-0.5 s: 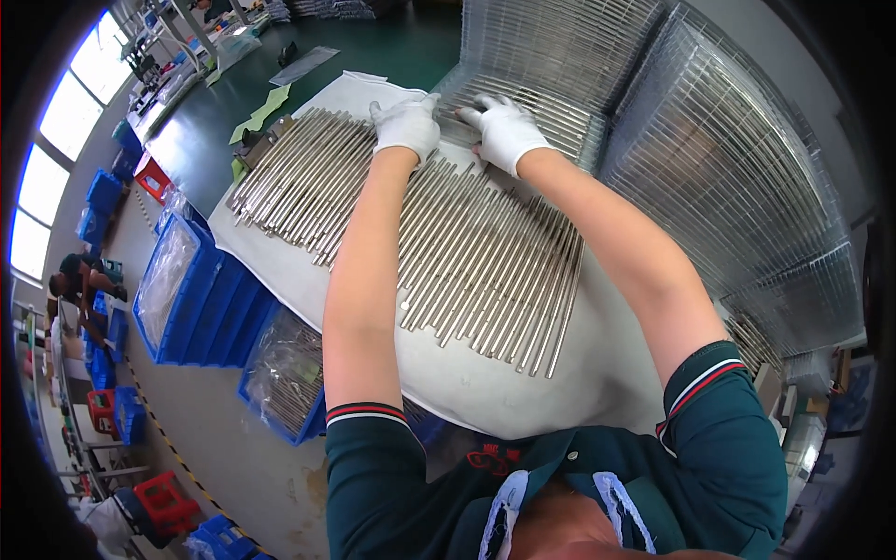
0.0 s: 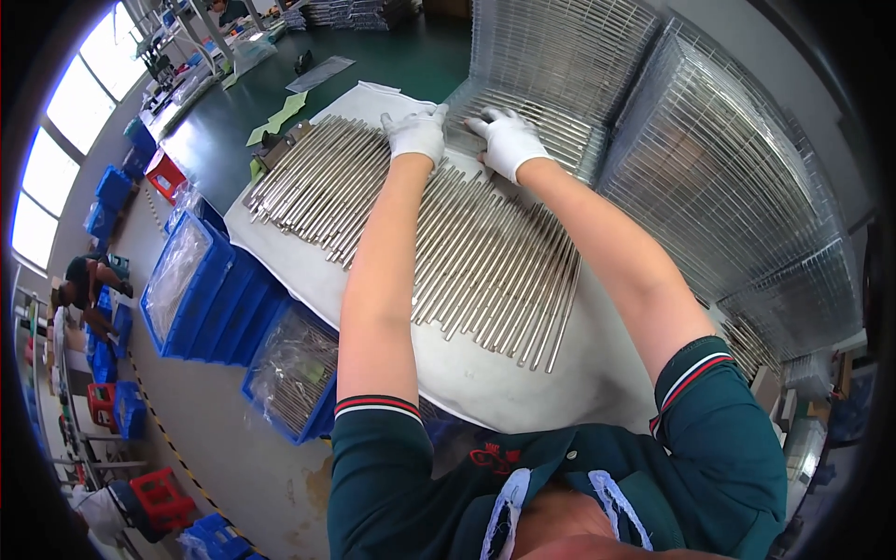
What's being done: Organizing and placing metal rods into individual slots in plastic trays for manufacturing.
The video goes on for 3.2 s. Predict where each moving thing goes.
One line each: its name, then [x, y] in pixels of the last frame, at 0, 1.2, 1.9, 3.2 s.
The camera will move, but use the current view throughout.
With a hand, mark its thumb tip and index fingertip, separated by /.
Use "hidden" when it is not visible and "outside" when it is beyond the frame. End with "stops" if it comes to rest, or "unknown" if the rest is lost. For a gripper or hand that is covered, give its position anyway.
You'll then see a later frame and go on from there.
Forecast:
brown rectangular sanding block: hidden [763, 398] [763, 398] [776, 413]
left hand: [430, 130]/[440, 107] [467, 163]/[469, 157] [608, 361]/[635, 336] [495, 467]/[482, 448]
right hand: [484, 155]/[467, 123] [724, 475]/[738, 435] [756, 532]/[760, 508] [767, 434]/[792, 407]

